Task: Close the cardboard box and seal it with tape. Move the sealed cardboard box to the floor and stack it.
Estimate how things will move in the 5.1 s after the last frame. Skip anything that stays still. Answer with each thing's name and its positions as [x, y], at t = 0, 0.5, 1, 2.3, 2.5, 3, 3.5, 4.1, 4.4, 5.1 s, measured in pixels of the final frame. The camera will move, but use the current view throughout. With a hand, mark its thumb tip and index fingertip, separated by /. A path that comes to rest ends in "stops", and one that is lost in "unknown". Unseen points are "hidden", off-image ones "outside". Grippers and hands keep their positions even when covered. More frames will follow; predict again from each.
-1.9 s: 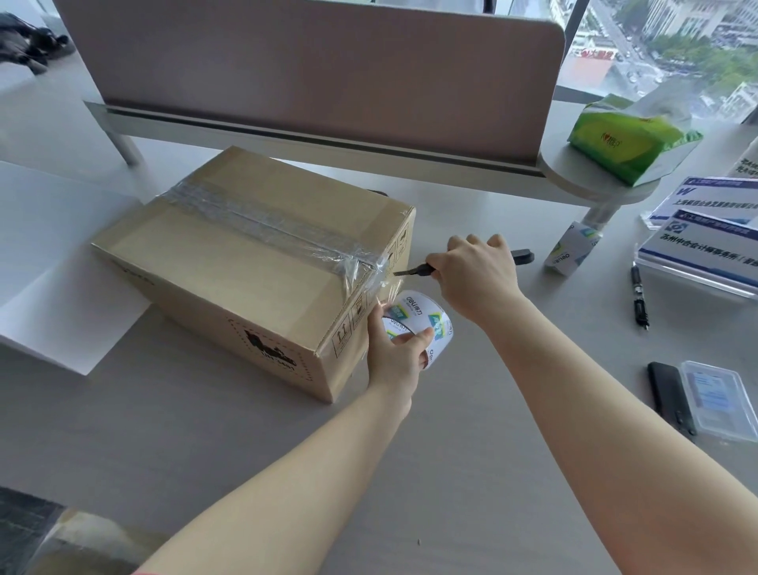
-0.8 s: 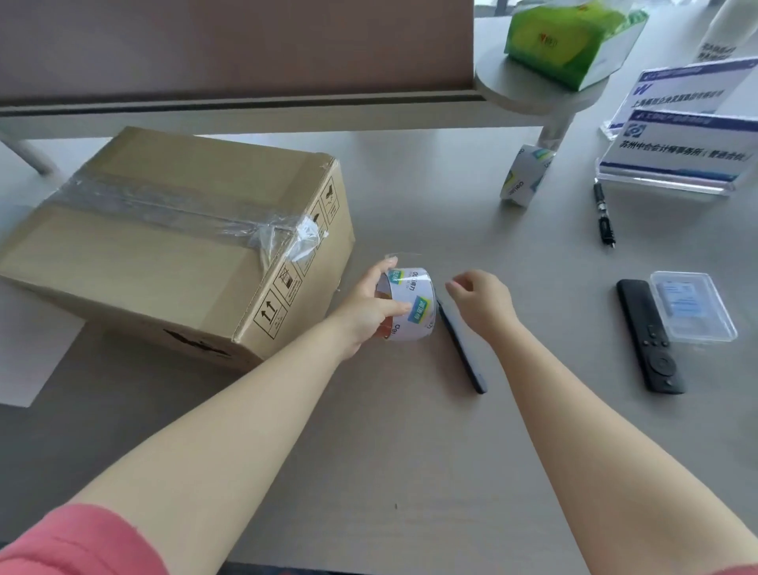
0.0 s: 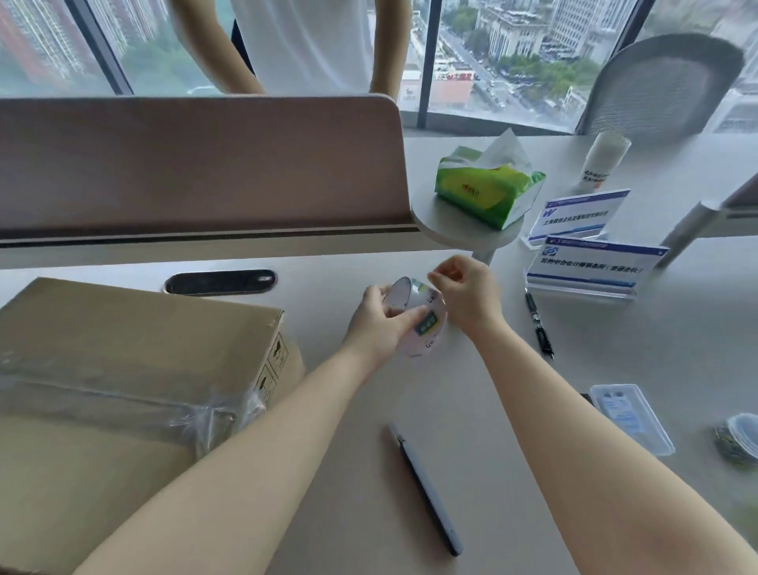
taped brown cardboard box: [130, 403] [130, 403] [130, 403] [130, 403] [130, 403] [74, 419] [52, 445] [86, 442] [101, 427] [107, 446]
roll of clear packing tape: [417, 315] [425, 276] [426, 278] [429, 267] stops
left hand: [423, 306]/[397, 284] [409, 264]/[410, 275] [414, 256]/[413, 268] [221, 360]/[223, 338] [212, 382]/[196, 342] [222, 401]/[218, 352] [174, 398]/[191, 372] outside outside/[5, 355] [26, 345]/[53, 361]
right hand: [428, 270]/[428, 273] [443, 230]/[442, 234] [444, 223]/[446, 228] [277, 366]/[285, 382] [260, 383]/[260, 414] [265, 394]/[258, 422] [293, 440]/[293, 423] [231, 385]/[275, 384] [235, 385]/[282, 394] [257, 415]/[257, 447]

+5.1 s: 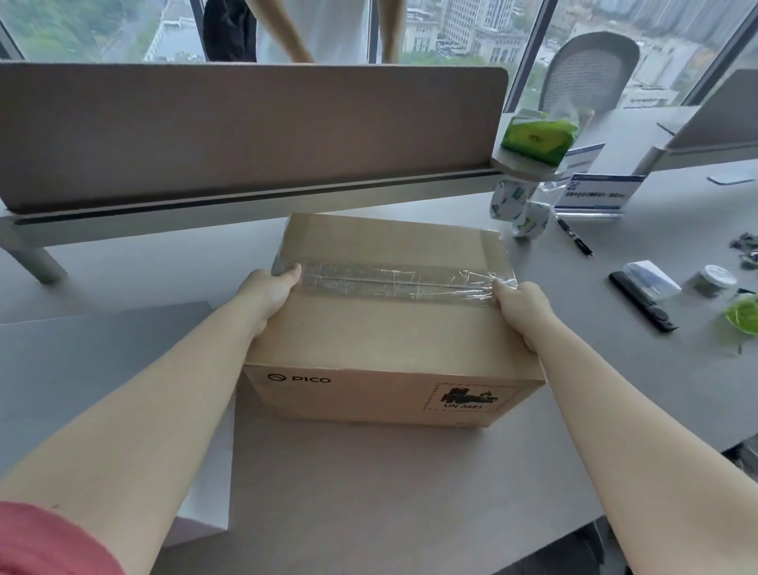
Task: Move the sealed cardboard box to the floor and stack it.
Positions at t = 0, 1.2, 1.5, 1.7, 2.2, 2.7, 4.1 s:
taped brown cardboard box: [393, 318] outside hidden hidden hidden hidden hidden
left hand: [300, 260]/[288, 284] outside outside unknown

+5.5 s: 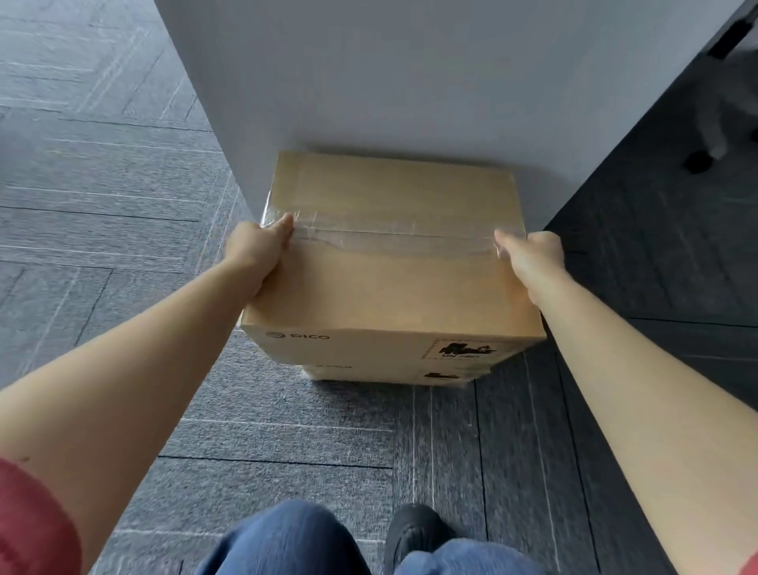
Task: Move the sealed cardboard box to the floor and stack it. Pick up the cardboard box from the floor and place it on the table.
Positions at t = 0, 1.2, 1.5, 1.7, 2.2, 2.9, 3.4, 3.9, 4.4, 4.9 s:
taped brown cardboard box: [393, 261] [393, 108] [393, 108] [393, 108] hidden hidden hidden hidden hidden hidden
left hand: [290, 213]/[278, 243] [246, 96]/[259, 124] unknown
right hand: [496, 231]/[500, 251] [512, 91]/[517, 124] unknown

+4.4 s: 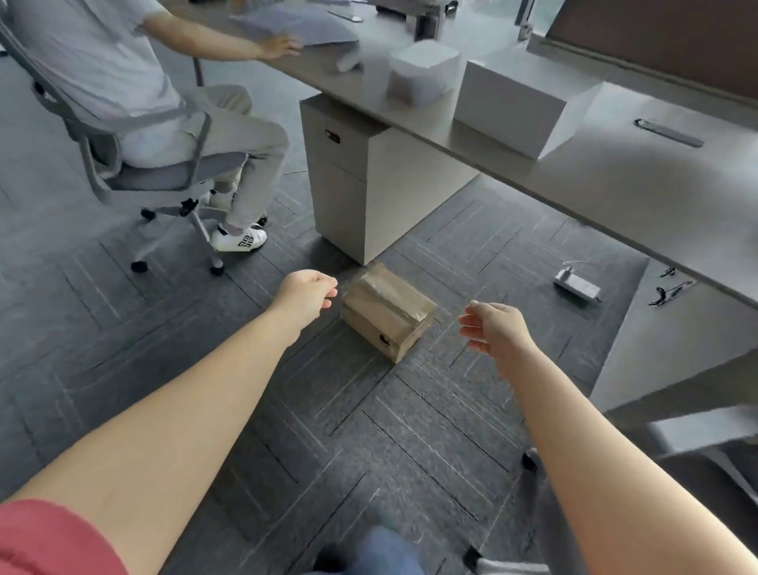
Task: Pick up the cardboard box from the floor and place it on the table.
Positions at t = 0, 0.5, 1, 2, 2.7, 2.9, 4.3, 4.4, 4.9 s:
brown cardboard box with loose flaps: [387, 312] [387, 312] [387, 312] [413, 262] [511, 197] [560, 191] [674, 158] [674, 155] [680, 151]
left hand: [331, 276]/[339, 283] [370, 218]/[374, 221] [368, 259]/[364, 264] [377, 228]/[365, 233] [453, 147]/[432, 155] [497, 137]/[475, 145] [646, 107]/[618, 116] [647, 104]/[618, 111] [668, 99]/[668, 81]
right hand: [471, 302]/[464, 311] [443, 250]/[439, 250] [421, 299]/[420, 303] [439, 273]/[445, 286] [566, 215]/[576, 242] [634, 202]/[645, 234] outside outside outside

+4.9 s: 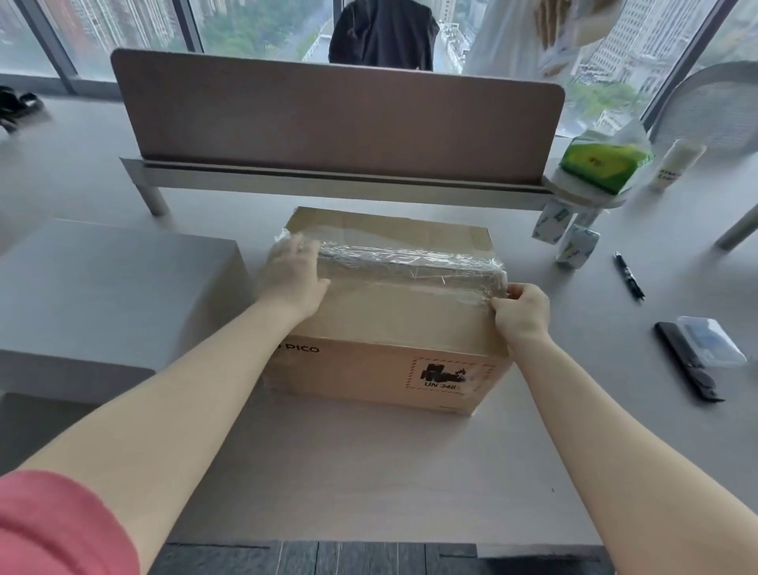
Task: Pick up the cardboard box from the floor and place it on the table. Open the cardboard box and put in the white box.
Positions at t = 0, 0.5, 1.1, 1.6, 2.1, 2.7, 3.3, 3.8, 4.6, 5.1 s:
brown cardboard box with loose flaps: [391, 308] [391, 323] [389, 329] [378, 322] [384, 343] [390, 323] [386, 343] [400, 335] [403, 325] [400, 327]
left hand: [327, 272]/[313, 236] [369, 254]/[353, 227] [338, 389]/[331, 357] [363, 372]/[351, 351] [358, 270]/[357, 280] [365, 219]/[351, 174] [371, 241]/[353, 220] [382, 247]/[370, 206] [325, 234]/[326, 232] [300, 280]/[303, 246]
right hand: [491, 297]/[497, 289] [540, 265]/[529, 286] [499, 367]/[496, 348] [473, 348]/[483, 364] [489, 269]/[497, 289] [459, 233]/[476, 199] [446, 240]/[456, 230] [448, 243]/[456, 219] [466, 244]/[467, 238] [511, 290]/[525, 254]

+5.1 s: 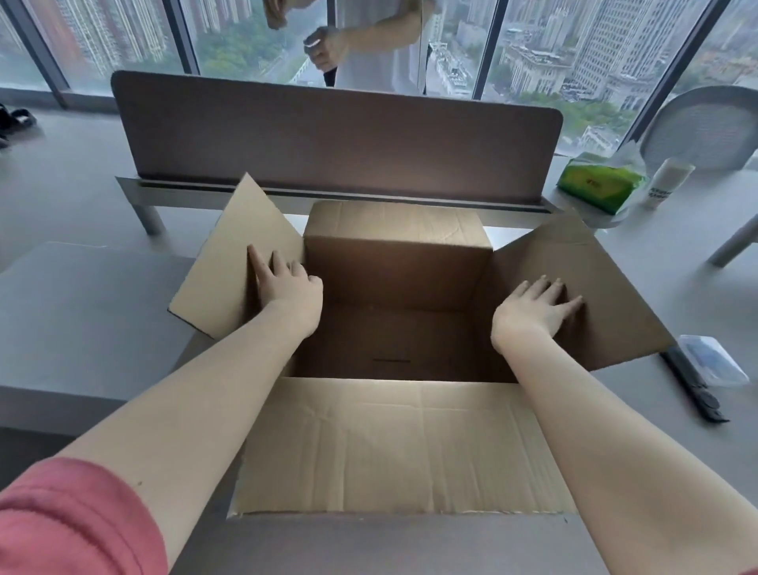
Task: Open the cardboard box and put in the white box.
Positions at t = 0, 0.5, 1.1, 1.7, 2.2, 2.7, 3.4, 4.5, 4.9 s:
brown cardboard box with loose flaps: [403, 350] [423, 350] [422, 350] [424, 296] stops
white box: [89, 332] [89, 332] [89, 332] [89, 332] [89, 332] [152, 341] [129, 333] [53, 239] [244, 218]
left hand: [303, 305]/[306, 270] [317, 295]/[341, 273] [320, 298]/[310, 257] [357, 279]/[352, 277] [41, 374]/[49, 364] outside outside outside outside
right hand: [518, 315]/[531, 277] [543, 323]/[558, 291] [537, 320]/[547, 301] [445, 294]/[445, 280] [228, 321]/[232, 321] [172, 338]/[207, 321] [133, 324]/[195, 331] [99, 219]/[89, 222] [338, 213]/[325, 222]

